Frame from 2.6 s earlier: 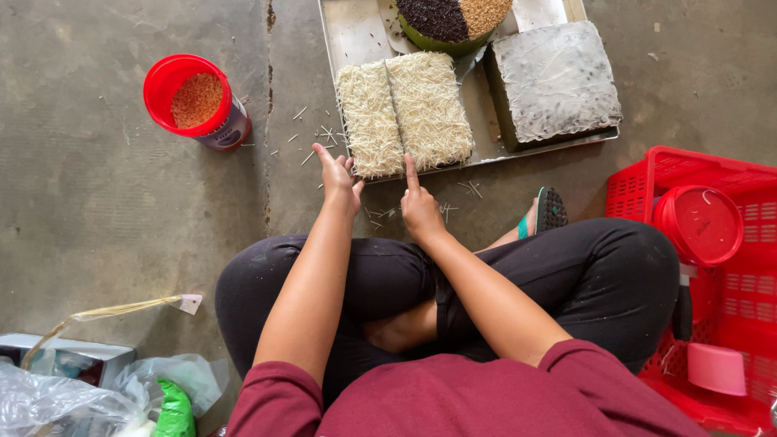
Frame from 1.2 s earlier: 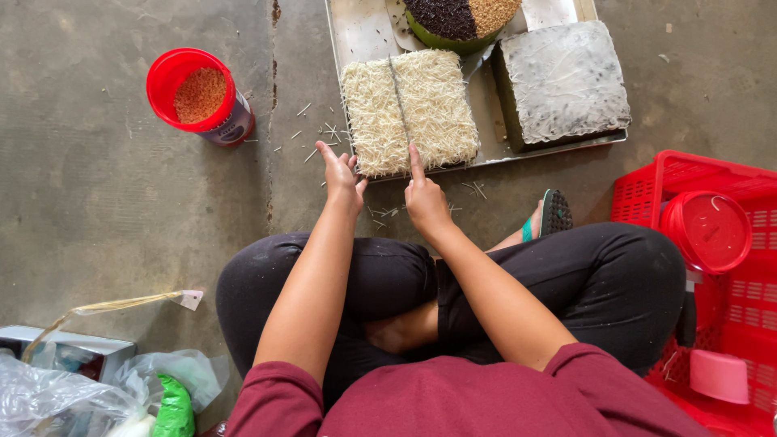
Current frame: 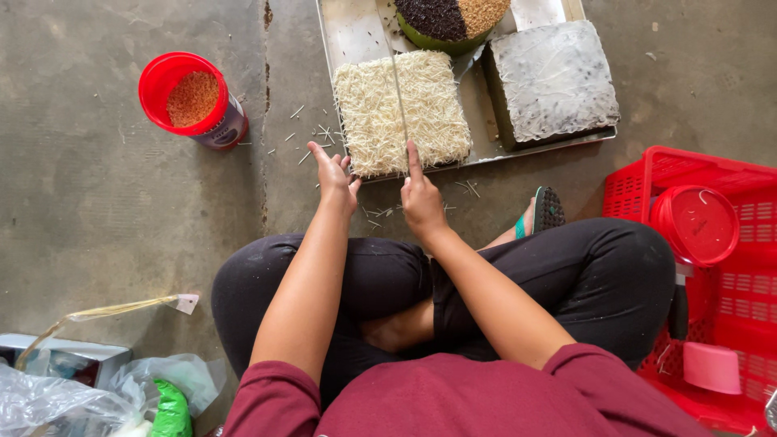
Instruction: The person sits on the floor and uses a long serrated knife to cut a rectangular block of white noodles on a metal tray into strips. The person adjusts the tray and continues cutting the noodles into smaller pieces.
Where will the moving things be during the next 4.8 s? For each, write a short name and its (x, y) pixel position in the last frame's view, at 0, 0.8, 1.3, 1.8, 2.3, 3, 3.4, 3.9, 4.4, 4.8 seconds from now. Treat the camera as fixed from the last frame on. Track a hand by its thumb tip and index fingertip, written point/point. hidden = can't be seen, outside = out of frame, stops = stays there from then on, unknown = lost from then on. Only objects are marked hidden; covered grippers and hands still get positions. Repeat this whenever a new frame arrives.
long serrated knife: (402, 107) (443, 93) (432, 103) (430, 104) (432, 104) (428, 101) stops
right hand: (405, 178)/(414, 135) (447, 167)/(457, 122) (437, 170)/(444, 124) (432, 168)/(439, 123) stops

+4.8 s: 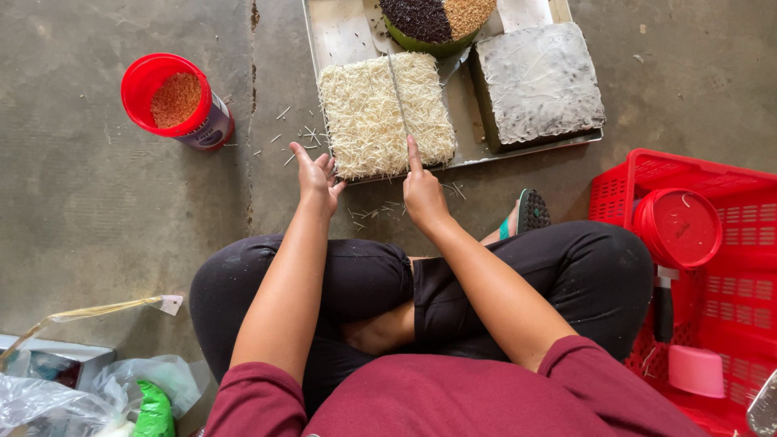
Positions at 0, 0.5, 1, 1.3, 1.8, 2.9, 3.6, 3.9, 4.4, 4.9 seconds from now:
right hand: (407, 175)/(414, 131) (407, 175)/(415, 132) (407, 170)/(413, 125) (408, 170)/(415, 126) (407, 179)/(414, 136) (401, 182)/(411, 141) (411, 171)/(415, 130) (409, 172)/(413, 132) (409, 183)/(415, 143) (406, 188)/(411, 147)

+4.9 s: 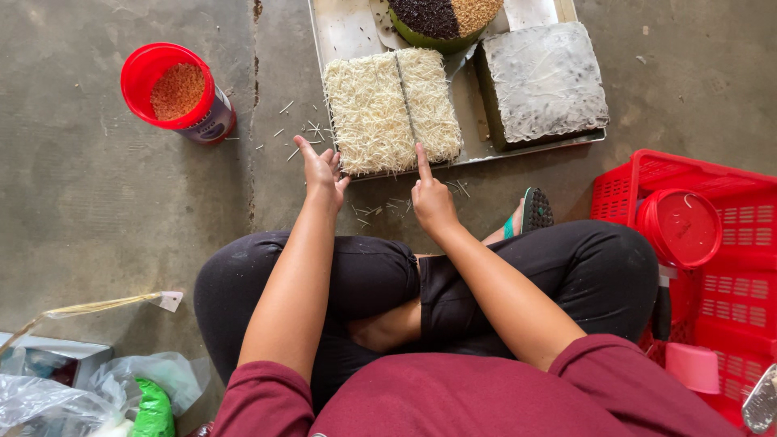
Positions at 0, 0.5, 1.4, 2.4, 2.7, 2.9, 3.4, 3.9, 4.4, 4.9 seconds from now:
long serrated knife: (408, 112) (407, 114) (410, 113) (409, 113) (409, 116) (409, 121) (408, 119) (413, 104) (444, 94) (434, 99)
right hand: (416, 183)/(423, 141) (415, 184)/(422, 142) (414, 185)/(423, 145) (419, 186)/(425, 146) (417, 189)/(424, 150) (418, 195)/(425, 155) (416, 194)/(423, 155) (420, 184)/(431, 142) (451, 164)/(460, 120) (443, 167)/(449, 125)

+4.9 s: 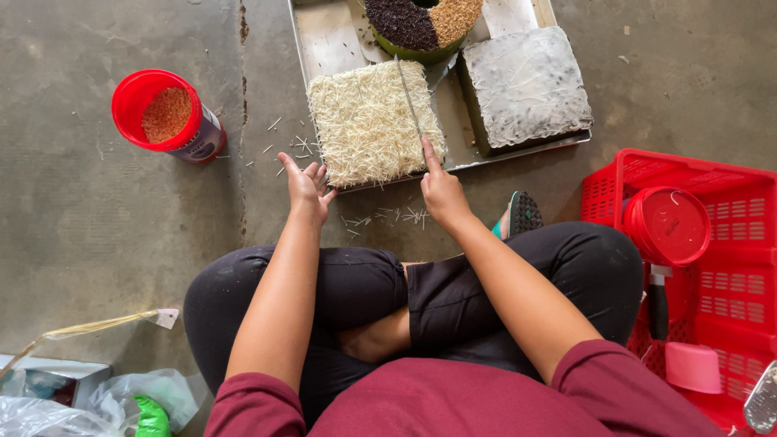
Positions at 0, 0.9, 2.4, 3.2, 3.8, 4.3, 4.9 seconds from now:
long serrated knife: (413, 112) (413, 112) (411, 117) (412, 119) (422, 116) (416, 128) (415, 135)
right hand: (425, 176)/(429, 136) (424, 177)/(428, 136) (422, 182)/(426, 141) (423, 185)/(428, 143) (426, 183)/(438, 141) (424, 185)/(435, 163) (426, 192)/(436, 170)

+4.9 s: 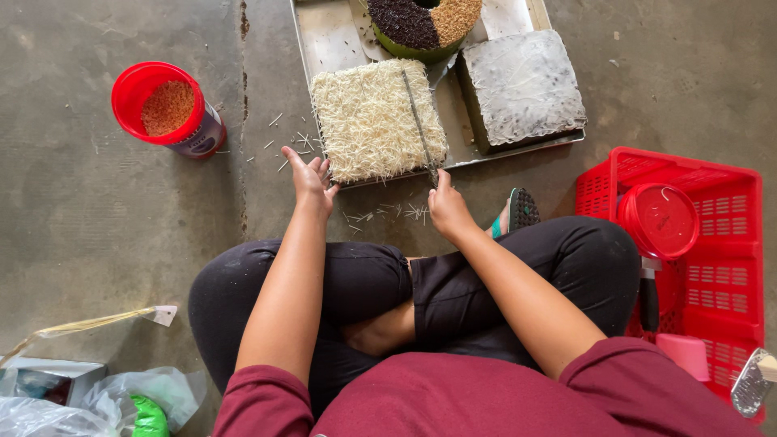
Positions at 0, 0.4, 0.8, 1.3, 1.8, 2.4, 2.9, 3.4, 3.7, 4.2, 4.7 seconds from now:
long serrated knife: (420, 130) (420, 135) (420, 135) (436, 109) (419, 110) (418, 113) (419, 110) (418, 125) (419, 131) (419, 131) (435, 96)
right hand: (430, 186)/(440, 165) (427, 189)/(437, 175) (423, 187)/(435, 179) (433, 172)/(448, 161) (426, 159)/(437, 150) (425, 160)/(436, 151) (426, 159)/(437, 152) (426, 175)/(439, 170) (426, 181)/(439, 176) (424, 183)/(436, 177) (433, 177)/(447, 166)

